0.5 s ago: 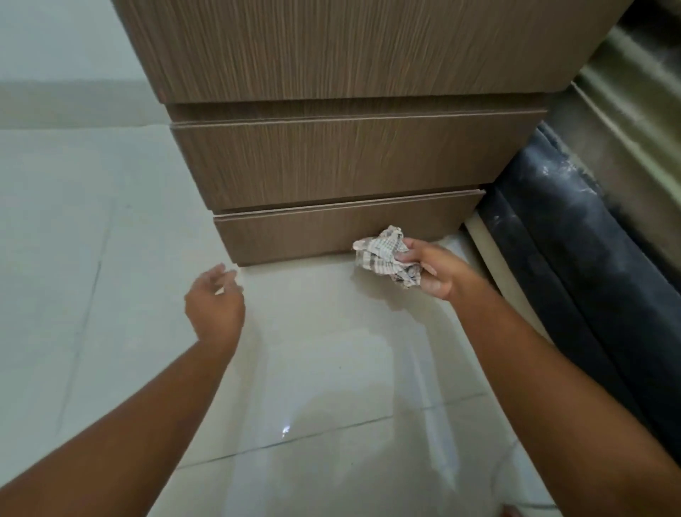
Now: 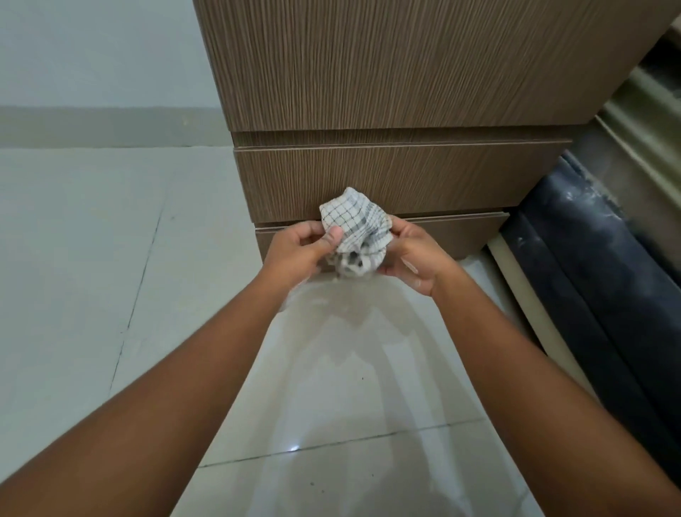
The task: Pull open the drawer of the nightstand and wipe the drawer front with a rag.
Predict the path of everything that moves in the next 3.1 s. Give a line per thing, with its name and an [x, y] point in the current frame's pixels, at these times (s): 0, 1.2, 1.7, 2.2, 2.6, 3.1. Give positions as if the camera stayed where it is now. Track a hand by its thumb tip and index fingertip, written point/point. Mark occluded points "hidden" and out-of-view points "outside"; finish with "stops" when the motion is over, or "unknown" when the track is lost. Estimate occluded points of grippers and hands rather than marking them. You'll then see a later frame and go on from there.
white checkered rag: [356, 232] [366, 230] [559, 32] outside outside outside
left hand: [341, 232]/[341, 235] [355, 223]/[349, 213] [549, 8]/outside outside outside outside
right hand: [371, 250]/[357, 227] [378, 224]/[378, 228] [573, 46]/[568, 22] outside outside outside

